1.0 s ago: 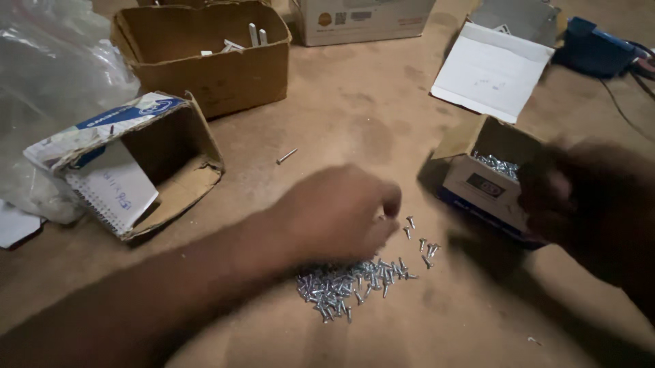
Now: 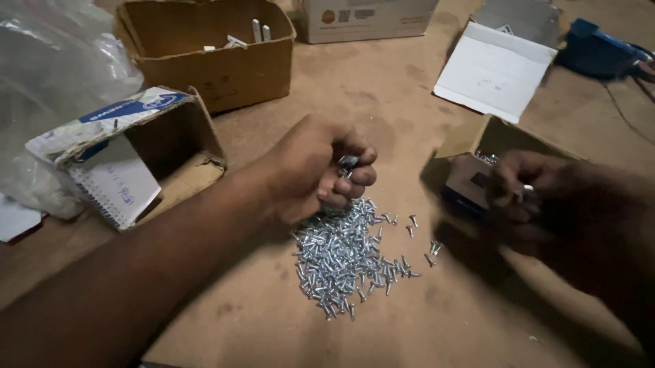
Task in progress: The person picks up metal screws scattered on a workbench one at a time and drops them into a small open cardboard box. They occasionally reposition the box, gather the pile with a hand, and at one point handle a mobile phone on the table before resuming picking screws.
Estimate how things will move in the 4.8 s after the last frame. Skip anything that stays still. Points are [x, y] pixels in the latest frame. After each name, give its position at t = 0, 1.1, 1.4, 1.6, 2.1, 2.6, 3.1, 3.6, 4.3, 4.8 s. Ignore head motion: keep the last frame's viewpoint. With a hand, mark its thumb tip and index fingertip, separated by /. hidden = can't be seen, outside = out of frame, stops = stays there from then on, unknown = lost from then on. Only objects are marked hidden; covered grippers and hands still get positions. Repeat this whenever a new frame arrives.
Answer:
handful of silver screws: [347, 168] hidden hidden hidden hidden hidden [365, 185] [351, 175] [394, 226] [344, 167]
handful of silver screws: [526, 191] [536, 191] [531, 198] [525, 208] [507, 209] hidden hidden hidden hidden hidden
left hand: [357, 145]/[356, 159] [379, 263]/[364, 248] [379, 238]/[369, 232] [360, 246]/[358, 240] [377, 227]/[379, 216] [381, 197]/[376, 192] [382, 166]/[359, 177] [365, 156]/[364, 172] [405, 242]/[399, 222] [366, 136]/[367, 153]
right hand: [522, 178]/[509, 195] [537, 161]/[532, 191] [527, 162]/[515, 196] [509, 169]/[526, 208] [494, 177]/[485, 211] [476, 196]/[499, 235] [436, 222]/[436, 205] [420, 228]/[417, 207] [567, 144]/[559, 187] [459, 215]/[469, 238]

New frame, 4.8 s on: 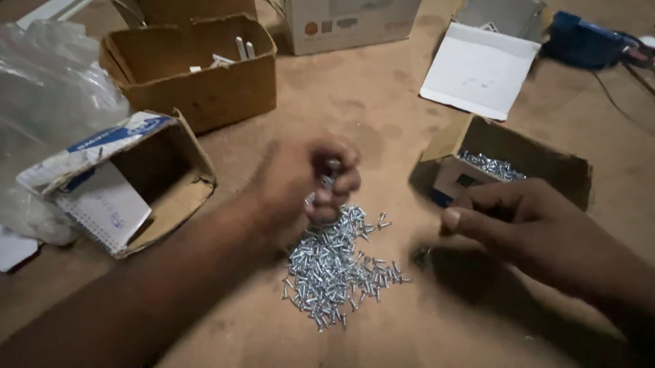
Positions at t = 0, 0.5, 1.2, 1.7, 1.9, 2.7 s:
small open cardboard box of screws: [501, 167] [501, 167] [501, 167] [501, 167] [501, 167] [541, 236]
handful of silver screws: [329, 177] [379, 226] hidden hidden hidden hidden
left hand: [348, 144]/[350, 161] [390, 248]/[392, 229] [358, 154]/[362, 176] [551, 69]/[541, 119] [539, 68]/[526, 135] [321, 219]/[336, 187]
right hand: [451, 216]/[463, 238] [449, 244]/[454, 248] [504, 180]/[491, 208] [613, 83]/[554, 130] [536, 145]/[536, 163] [564, 330]/[517, 254]

